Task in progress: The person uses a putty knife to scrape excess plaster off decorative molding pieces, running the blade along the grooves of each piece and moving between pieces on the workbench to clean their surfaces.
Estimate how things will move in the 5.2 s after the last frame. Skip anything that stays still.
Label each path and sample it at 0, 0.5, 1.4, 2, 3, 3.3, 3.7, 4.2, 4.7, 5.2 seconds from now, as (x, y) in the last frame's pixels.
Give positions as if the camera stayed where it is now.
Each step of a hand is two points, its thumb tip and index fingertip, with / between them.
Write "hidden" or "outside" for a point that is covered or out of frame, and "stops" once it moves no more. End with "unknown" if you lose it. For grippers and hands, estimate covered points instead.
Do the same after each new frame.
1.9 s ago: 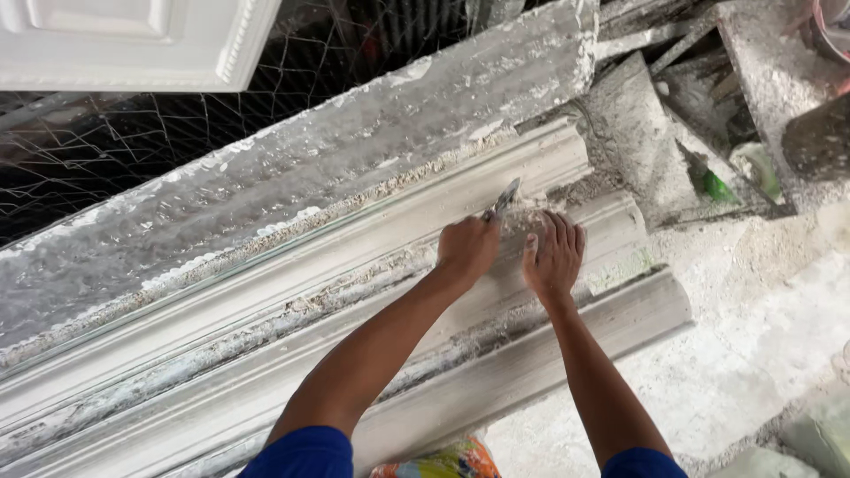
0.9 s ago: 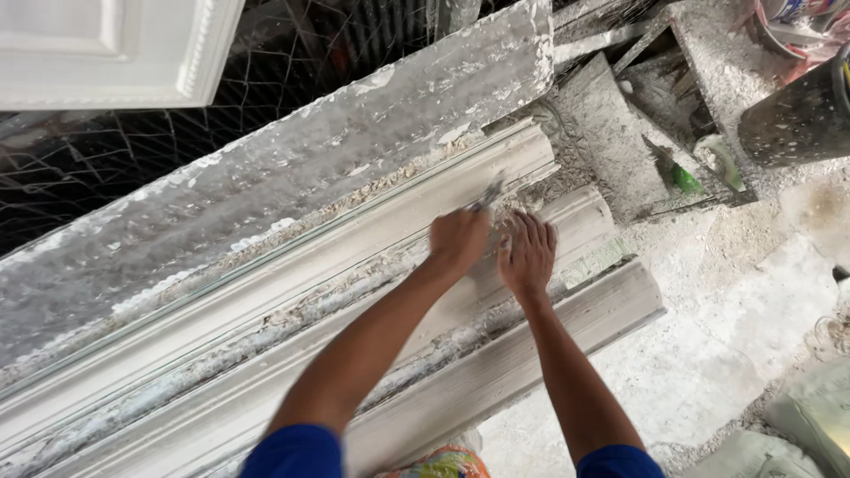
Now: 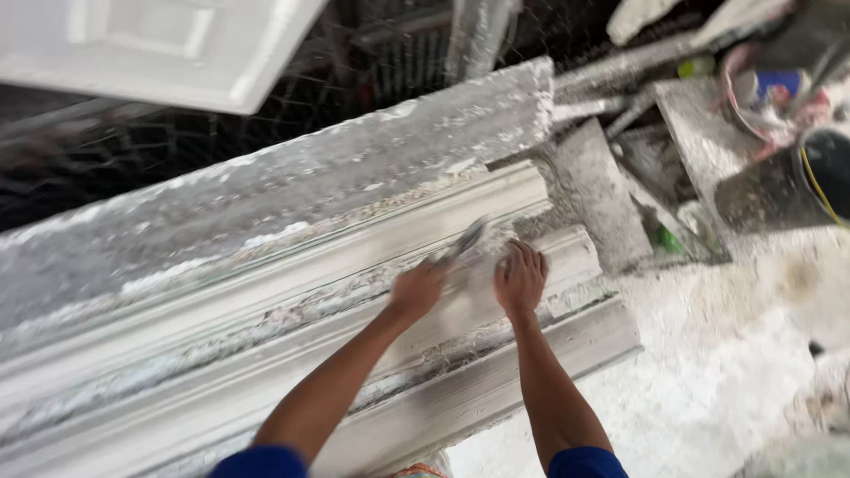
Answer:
putty knife with purple handle: (457, 248) outside outside outside outside outside outside outside outside outside
left hand: (443, 278)/(452, 257) outside outside outside outside outside outside outside outside outside
right hand: (503, 259)/(510, 241) (352, 298)/(354, 279) outside outside outside outside outside outside outside outside

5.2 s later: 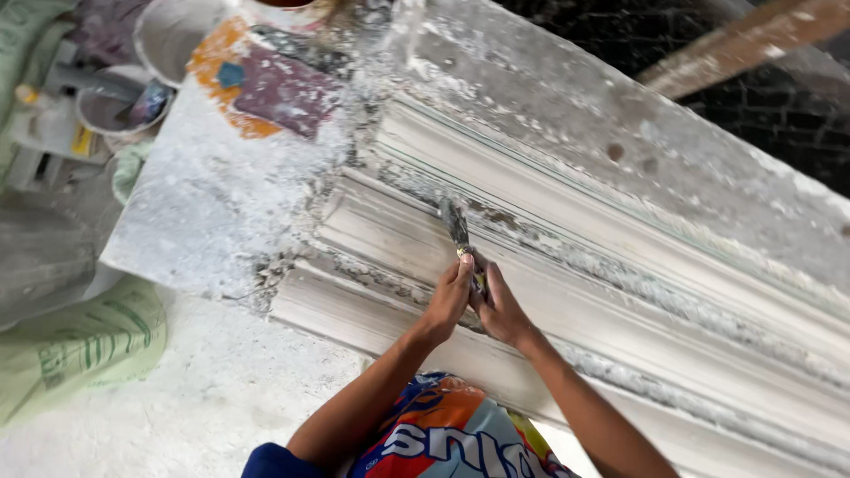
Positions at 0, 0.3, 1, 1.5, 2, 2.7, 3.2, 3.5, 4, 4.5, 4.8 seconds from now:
putty knife with purple handle: (462, 243) (478, 228) (520, 264) (744, 361) (826, 395) outside outside outside outside outside outside
left hand: (468, 254)/(482, 271) (469, 254)/(459, 242) (494, 253)/(509, 250) (730, 349)/(717, 345) (822, 387)/(813, 381) outside outside outside outside outside outside
right hand: (469, 289)/(471, 252) (565, 342)/(581, 321) (611, 370)/(645, 366) (590, 364)/(623, 359) outside/(788, 475) outside outside outside outside outside outside

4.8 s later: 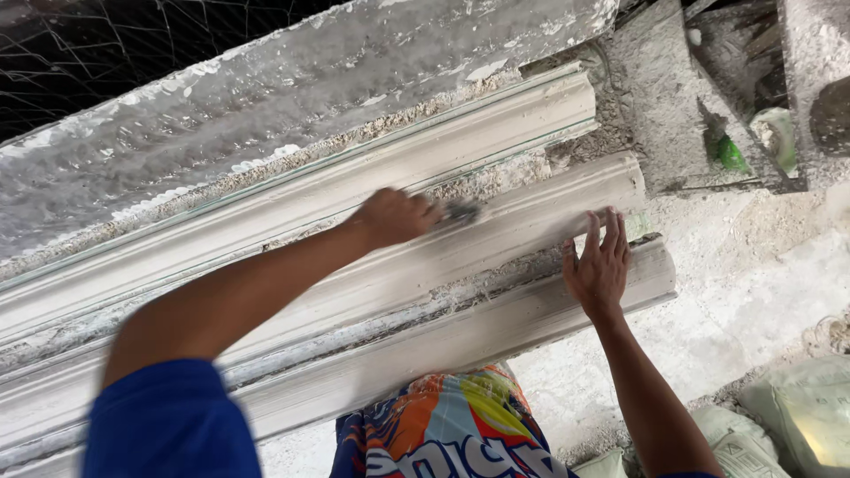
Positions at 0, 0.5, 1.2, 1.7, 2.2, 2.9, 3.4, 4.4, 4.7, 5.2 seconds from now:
putty knife with purple handle: (449, 212) (551, 180) (563, 172) (625, 151) (387, 292) outside outside outside outside outside
left hand: (426, 223)/(437, 203) (532, 178)/(531, 171) (558, 175)/(539, 178) (609, 152)/(599, 147) (371, 313)/(380, 311) outside outside outside outside outside
right hand: (570, 239)/(592, 212) (569, 242)/(592, 213) (567, 241)/(590, 211) (571, 240)/(591, 210) (557, 217)/(569, 188) (214, 431)/(197, 425) outside outside outside outside

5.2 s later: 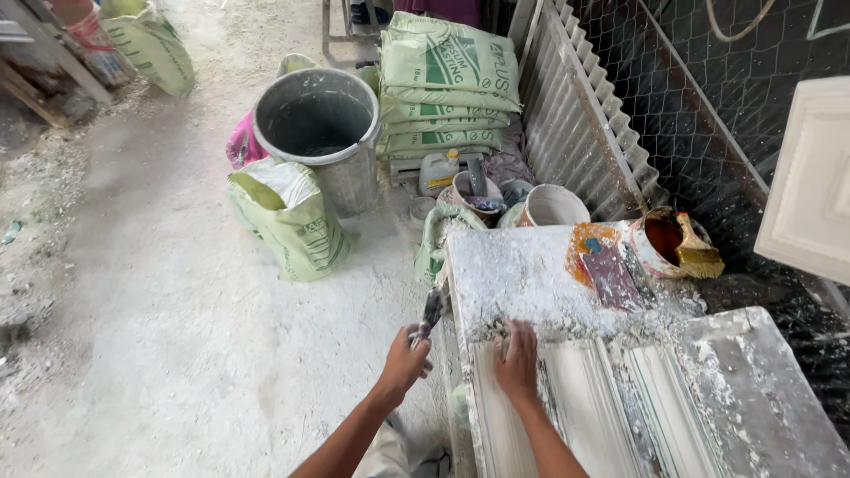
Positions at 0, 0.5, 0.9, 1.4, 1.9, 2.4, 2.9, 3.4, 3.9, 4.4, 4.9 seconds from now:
putty knife with purple handle: (428, 323) (477, 221) (484, 241) (482, 228) (488, 263) (525, 337) (517, 358) stops
left hand: (429, 340)/(423, 326) (482, 236)/(482, 215) (487, 260)/(487, 251) (484, 237)/(493, 233) (481, 278)/(477, 250) (514, 341)/(513, 346) (498, 339)/(490, 348) (512, 261)/(516, 249) (488, 239)/(484, 239) (427, 255)/(422, 270) (441, 250)/(438, 260)
right hand: (496, 332)/(507, 314) (503, 350)/(510, 331) (504, 357)/(508, 339) (506, 359)/(510, 343) (506, 360)/(509, 344) (510, 358)/(527, 338) (494, 365)/(516, 345) (503, 375)/(512, 354) (505, 373)/(513, 354) (506, 376)/(513, 354) (507, 369)/(514, 345)

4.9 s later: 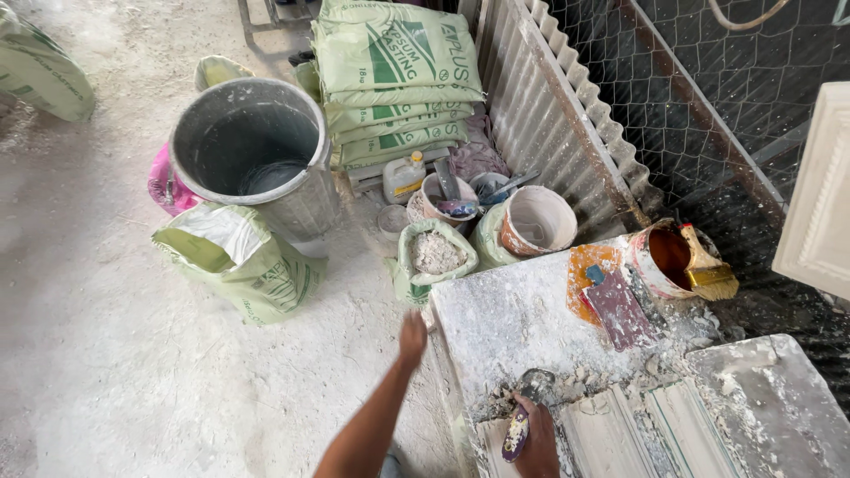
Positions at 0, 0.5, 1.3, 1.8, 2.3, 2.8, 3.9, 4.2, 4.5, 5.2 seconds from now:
putty knife with purple handle: (525, 413) (520, 402) outside outside outside outside (494, 449) (493, 446) (477, 436) outside
left hand: (421, 295)/(419, 301) (416, 346)/(434, 341) outside outside outside outside outside/(490, 454) (497, 477)/(484, 439) (488, 450)/(477, 420) outside
right hand: (514, 420)/(519, 393) (513, 412)/(514, 383) outside outside outside outside outside outside outside outside

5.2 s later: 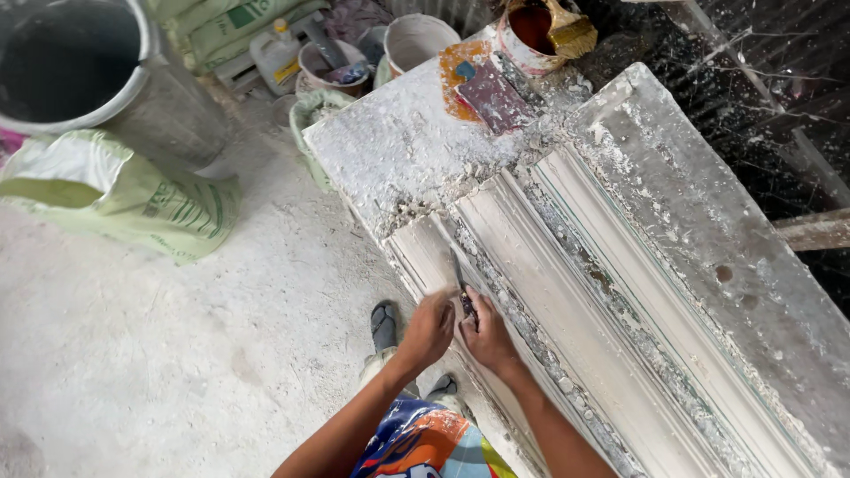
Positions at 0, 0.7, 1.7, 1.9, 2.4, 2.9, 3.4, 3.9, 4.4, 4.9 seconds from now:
putty knife with purple handle: (464, 288) (456, 274) (358, 242) (338, 278) (444, 294) (447, 299) (466, 289) (511, 338) (519, 366) (542, 401)
left hand: (449, 303)/(449, 283) (438, 276)/(442, 263) (359, 263)/(365, 271) (344, 298)/(348, 307) (438, 318)/(431, 312) (431, 308)/(431, 300) (445, 267)/(463, 270) (509, 318)/(505, 315) (504, 344)/(505, 343) (536, 382)/(539, 381)
right hand: (466, 318)/(466, 285) (465, 300)/(463, 272) (416, 290)/(413, 277) (435, 303)/(438, 313) (449, 328)/(447, 317) (483, 400)/(471, 398) (535, 460)/outside (533, 458)/outside (535, 457)/outside (525, 448)/outside

